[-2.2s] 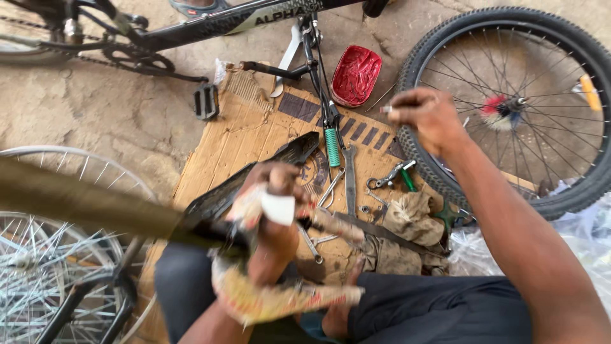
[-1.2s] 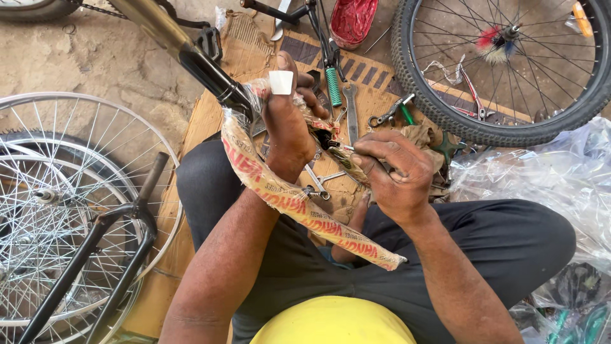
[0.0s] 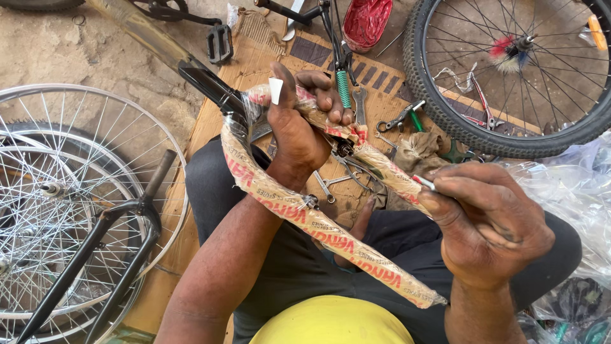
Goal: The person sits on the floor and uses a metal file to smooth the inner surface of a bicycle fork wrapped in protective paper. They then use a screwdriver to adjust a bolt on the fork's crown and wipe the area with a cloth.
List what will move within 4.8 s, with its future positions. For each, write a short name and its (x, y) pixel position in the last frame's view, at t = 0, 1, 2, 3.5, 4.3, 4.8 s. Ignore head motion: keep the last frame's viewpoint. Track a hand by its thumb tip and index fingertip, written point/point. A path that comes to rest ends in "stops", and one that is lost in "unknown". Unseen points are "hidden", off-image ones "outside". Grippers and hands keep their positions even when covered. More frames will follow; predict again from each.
paper-wrapped bicycle fork: (239, 113) (261, 97) (288, 116) (308, 126) (294, 120) (275, 104)
small silver bolt: (424, 183) (345, 170) (353, 144) (355, 141) stops
left hand: (272, 69)/(322, 85) (294, 60)/(322, 70) (326, 67)/(336, 82) (345, 75)/(342, 83) (329, 67)/(337, 80) (309, 67)/(335, 77)
right hand: (427, 191)/(446, 180) (354, 176)/(356, 169) (357, 150)/(361, 142) (361, 135)/(360, 143) (364, 147)/(368, 135) (362, 146)/(363, 137)

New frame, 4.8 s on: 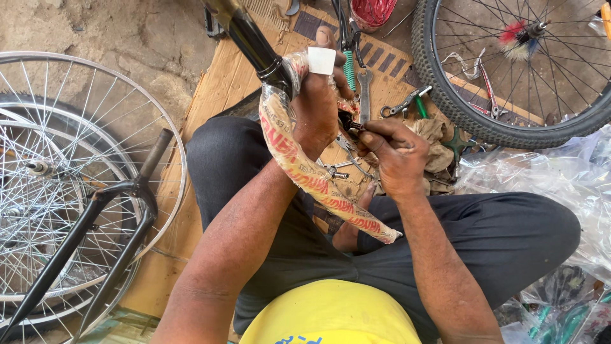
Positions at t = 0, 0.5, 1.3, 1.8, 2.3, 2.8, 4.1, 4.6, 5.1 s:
paper-wrapped bicycle fork: (278, 86) (281, 85) (280, 85) (291, 92) (306, 105) (313, 106) (327, 126) (329, 135) (239, 68)
small silver bolt: (361, 126) (364, 127) (368, 127) (362, 130) (365, 133) (356, 130) hidden hidden (344, 103)
dirty brown cloth: (432, 143) (432, 143) (432, 143) (432, 143) (432, 143) (432, 143) (432, 143) (432, 143) (416, 152)
left hand: (316, 47)/(343, 59) (323, 46)/(347, 61) (322, 45)/(344, 60) (335, 44)/(347, 74) (352, 52)/(351, 67) (357, 54)/(351, 68) (383, 84)/(368, 82) (390, 84)/(376, 81) (298, 10)/(314, 13)
right hand: (368, 133)/(369, 124) (373, 133)/(371, 124) (377, 132)/(380, 126) (367, 141)/(369, 131) (361, 138)/(368, 129) (360, 132)/(368, 133) (359, 132)/(370, 138) (368, 130)/(358, 150) (406, 169)/(427, 147)

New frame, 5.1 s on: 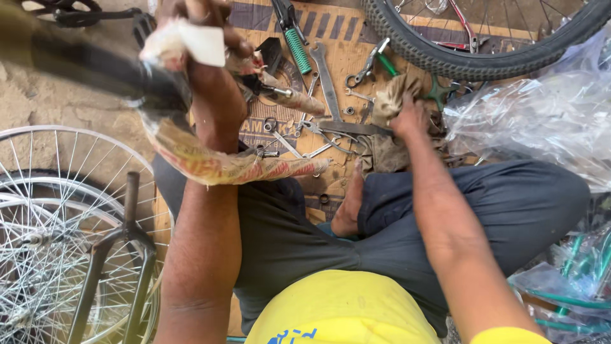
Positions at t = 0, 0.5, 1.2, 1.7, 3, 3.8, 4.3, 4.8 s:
paper-wrapped bicycle fork: (167, 100) (286, 86) (240, 72) (289, 86) (283, 95) (304, 104) stops
small silver bolt: (285, 93) (361, 108) (375, 61) (350, 98) hidden (334, 96) stops
dirty brown cloth: (396, 103) (405, 76) (402, 64) (372, 61) (352, 72) stops
red three-way wrench: hidden hidden hidden hidden (593, 67) (372, 105) stops
left hand: (196, 22)/(219, 15) (348, 24)/(344, 12) (359, 26)/(350, 25) (318, 14)/(313, 21) (310, 82)/(293, 80) (328, 91)/(302, 74) (323, 91)/(312, 77) (329, 90)/(315, 80)
right hand: (393, 122)/(407, 93) (447, 41)/(447, 26) (499, 86)/(493, 66) (396, 140)/(405, 129) outside (380, 100)/(380, 92) (375, 102)/(375, 95) (376, 108)/(377, 95)

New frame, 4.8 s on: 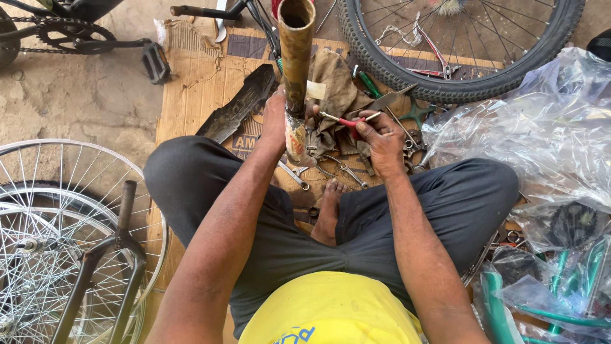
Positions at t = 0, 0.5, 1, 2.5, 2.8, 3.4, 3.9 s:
paper-wrapped bicycle fork: (295, 118) (292, 114) (290, 110) (291, 113) (284, 113) (278, 108) (280, 108)
red three-way wrench: (352, 124) (352, 121) (347, 118) (353, 123) (347, 123) (350, 142) (350, 140)
left hand: (314, 107)/(302, 98) (306, 97)/(301, 95) (294, 87)/(298, 90) (301, 91)/(303, 91) (306, 101)/(294, 99) stops
right hand: (359, 125)/(361, 113) (357, 118)/(361, 115) (348, 121)/(349, 108) (340, 124)/(339, 123) (333, 126)/(332, 120) (336, 151)/(336, 138) (334, 149)/(335, 139)

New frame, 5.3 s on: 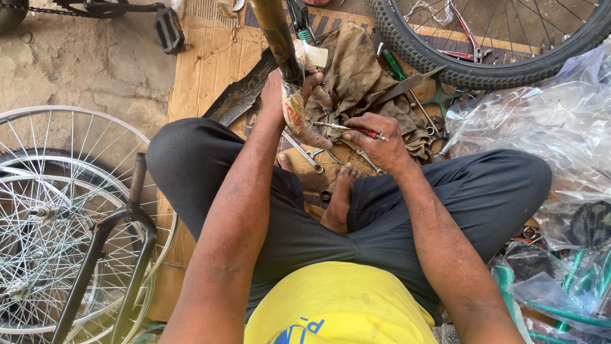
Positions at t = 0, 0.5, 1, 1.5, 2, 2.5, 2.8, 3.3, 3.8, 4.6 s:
paper-wrapped bicycle fork: (292, 84) (290, 81) (300, 58) (302, 25) (304, 35) (306, 41) (312, 46) (313, 37) (312, 33) (303, 33)
red three-way wrench: (363, 132) (357, 131) (367, 120) (365, 113) (362, 118) (366, 107) (370, 102) (370, 110) (371, 102) (373, 100)
left hand: (322, 78)/(308, 73) (324, 76)/(310, 72) (291, 63)/(306, 71) (310, 86)/(308, 63) (312, 106)/(321, 90) (318, 109)/(327, 90) (327, 113)/(333, 100) (330, 106)/(334, 95) (322, 107)/(332, 87) (321, 105)/(333, 89)
right hand: (344, 136)/(347, 126) (344, 135)/(339, 125) (356, 116)/(354, 117) (346, 109)/(348, 102) (342, 117)/(343, 107) (347, 112)/(347, 100) (354, 103)/(354, 107) (373, 106)/(377, 90) (378, 105)/(383, 87) (371, 109)/(376, 87)

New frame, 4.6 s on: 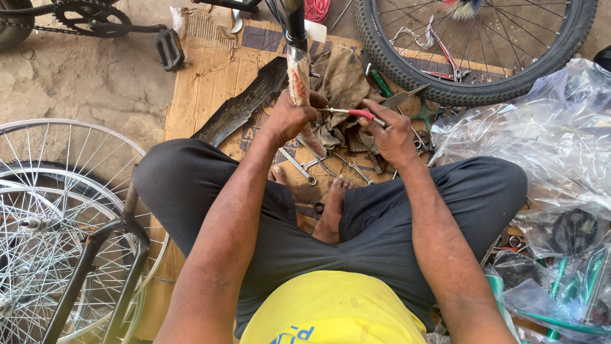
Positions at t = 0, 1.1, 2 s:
paper-wrapped bicycle fork: (297, 53) (312, 51) (314, 50)
red three-way wrench: (363, 114) (367, 125) (359, 134)
right hand: (361, 123)/(364, 102) (375, 122)/(376, 116) (365, 137)/(366, 131)

